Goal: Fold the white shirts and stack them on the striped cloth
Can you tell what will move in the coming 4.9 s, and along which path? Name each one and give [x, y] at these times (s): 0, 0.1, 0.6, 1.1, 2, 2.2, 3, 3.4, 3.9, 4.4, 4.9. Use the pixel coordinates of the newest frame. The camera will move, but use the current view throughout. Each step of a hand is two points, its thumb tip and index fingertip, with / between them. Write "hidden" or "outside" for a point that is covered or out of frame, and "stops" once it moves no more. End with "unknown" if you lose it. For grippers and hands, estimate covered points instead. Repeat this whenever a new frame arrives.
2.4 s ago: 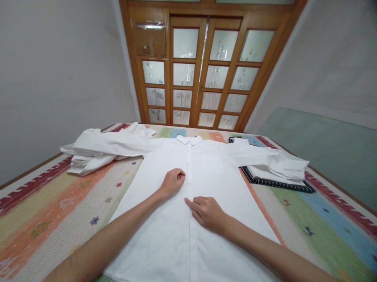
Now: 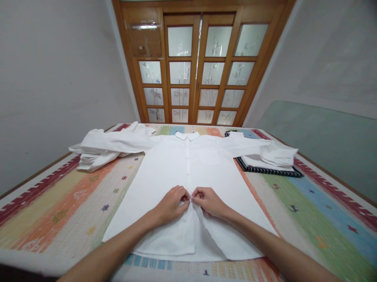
left hand: [186, 203]/[189, 202] [187, 203]/[188, 202] [187, 202]/[189, 204] [189, 199]/[189, 203] [193, 200]/[189, 200] stops

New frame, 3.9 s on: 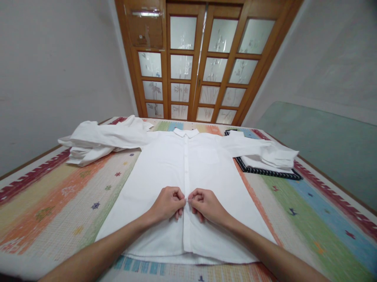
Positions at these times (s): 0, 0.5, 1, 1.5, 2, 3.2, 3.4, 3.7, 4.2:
left hand: [189, 201]/[183, 204] [190, 202]/[184, 205] [190, 200]/[185, 204] [183, 202]/[183, 205] [182, 202]/[182, 208] [163, 179]/[163, 168] stops
right hand: [191, 203]/[189, 203] [187, 202]/[189, 204] [190, 201]/[190, 203] [191, 203]/[190, 204] [188, 204]/[189, 204] [190, 271]/[176, 246] unknown

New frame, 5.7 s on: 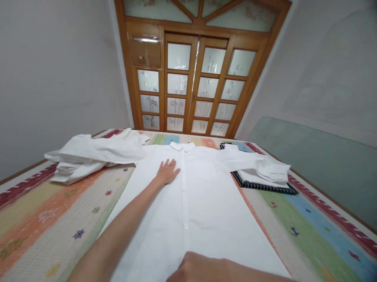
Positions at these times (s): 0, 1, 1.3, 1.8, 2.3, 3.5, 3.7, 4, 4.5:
left hand: [180, 169]/[176, 163] [181, 170]/[184, 164] [181, 171]/[183, 166] [181, 170]/[184, 166] [181, 170]/[184, 166] [185, 176]/[182, 164] [187, 180]/[182, 164] [186, 173]/[182, 163] [182, 175]/[174, 162]
right hand: outside [183, 155]/[181, 151] [183, 155]/[181, 153] [181, 153]/[180, 153] [180, 149]/[183, 149] [178, 154]/[177, 150] [179, 155]/[178, 150] [184, 155]/[186, 150] [193, 157]/[196, 153]

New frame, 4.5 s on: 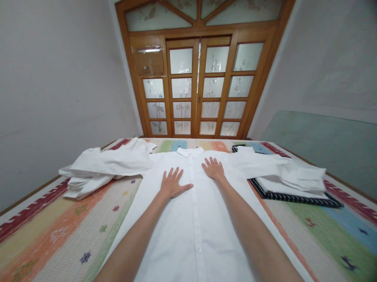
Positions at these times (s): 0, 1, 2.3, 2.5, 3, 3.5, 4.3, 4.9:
white button-up shirt: [196, 213] [195, 209] [194, 199] stops
left hand: [192, 185]/[182, 171] [187, 165]/[185, 160] [181, 162]/[175, 157] [181, 162]/[176, 157] [181, 162]/[179, 156] [182, 161]/[179, 155] [183, 159]/[178, 153] [179, 157]/[174, 153]
right hand: [203, 164]/[206, 159] [206, 166]/[208, 162] [204, 162]/[206, 156] [204, 160]/[207, 154] [203, 159]/[203, 154] [202, 158]/[204, 153] [202, 158]/[203, 153] [205, 156]/[211, 153]

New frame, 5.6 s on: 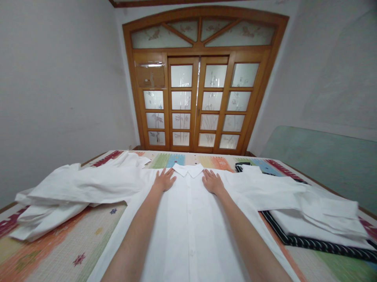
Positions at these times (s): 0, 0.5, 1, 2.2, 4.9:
white button-up shirt: [191, 237] [191, 237] [191, 237] [191, 237] [194, 267]
right hand: [204, 177]/[204, 171] [204, 177]/[208, 171] [206, 176]/[208, 172] [205, 187]/[212, 180] [161, 201]/[162, 187]

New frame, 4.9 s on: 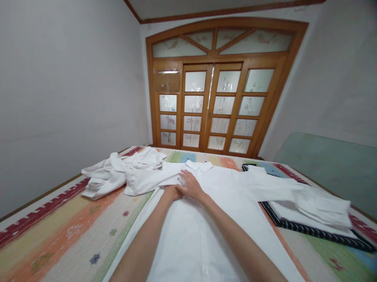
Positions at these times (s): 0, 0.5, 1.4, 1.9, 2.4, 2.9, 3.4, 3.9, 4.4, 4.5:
left hand: [188, 188]/[185, 183] [189, 188]/[183, 186] [185, 183]/[184, 178] [185, 184]/[179, 176] [186, 185]/[178, 176] [185, 185]/[178, 176] [190, 189]/[180, 176] [180, 183]/[177, 176] [168, 180]/[170, 175] [164, 179]/[166, 174]
right hand: [178, 185]/[178, 175] [154, 183]/[152, 184] [222, 176]/[227, 175] [206, 184]/[206, 179] [218, 175]/[217, 176] [246, 185]/[247, 178] [213, 183]/[215, 178] [216, 183]/[217, 181] [221, 182]/[220, 182] [221, 182]/[221, 183]

